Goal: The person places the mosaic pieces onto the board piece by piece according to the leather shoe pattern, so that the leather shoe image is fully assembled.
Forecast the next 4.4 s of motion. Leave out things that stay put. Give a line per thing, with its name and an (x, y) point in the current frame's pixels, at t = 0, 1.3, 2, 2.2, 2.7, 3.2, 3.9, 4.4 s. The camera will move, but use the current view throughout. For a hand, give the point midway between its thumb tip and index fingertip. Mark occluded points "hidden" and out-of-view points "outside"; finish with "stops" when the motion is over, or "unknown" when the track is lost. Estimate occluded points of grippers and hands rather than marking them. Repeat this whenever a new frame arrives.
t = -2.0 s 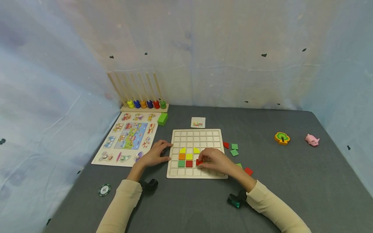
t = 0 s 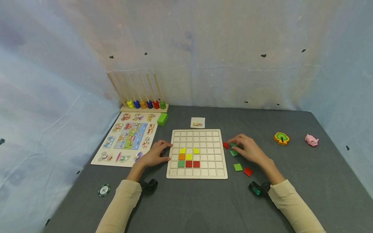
green square tile: (234, 146) (210, 159) (205, 164) stops
green square tile: (234, 153) (234, 153) (234, 153) (234, 153) (234, 153) (234, 153) (229, 153) (216, 162)
right hand: (229, 146) (209, 161) (204, 168) (203, 168) (213, 157) (225, 153) (225, 155) (213, 163)

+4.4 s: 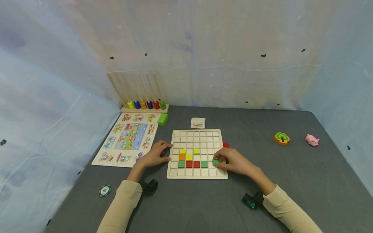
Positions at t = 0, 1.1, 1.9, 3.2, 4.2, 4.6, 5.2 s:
lime green square tile: (238, 167) (238, 167) (238, 167) (224, 160) (197, 157) stops
right hand: (213, 163) (217, 160) (238, 164) (221, 162) (195, 160) (197, 159) (222, 155)

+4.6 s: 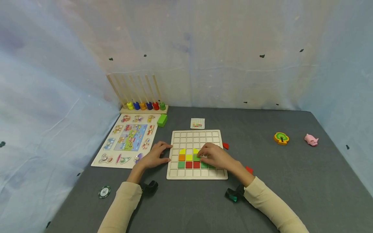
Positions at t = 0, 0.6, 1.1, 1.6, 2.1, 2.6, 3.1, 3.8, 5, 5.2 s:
red square tile: (249, 171) (249, 171) (249, 171) (249, 170) (227, 161) (205, 158) stops
right hand: (197, 159) (222, 156) (237, 167) (242, 170) (222, 164) (201, 161) (199, 160) (201, 160) (215, 147) (220, 146)

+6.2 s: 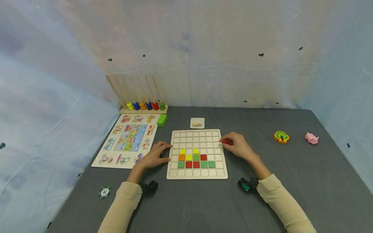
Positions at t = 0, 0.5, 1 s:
small red mosaic piece: (225, 142) (210, 155) (211, 157)
right hand: (219, 144) (206, 155) (207, 155)

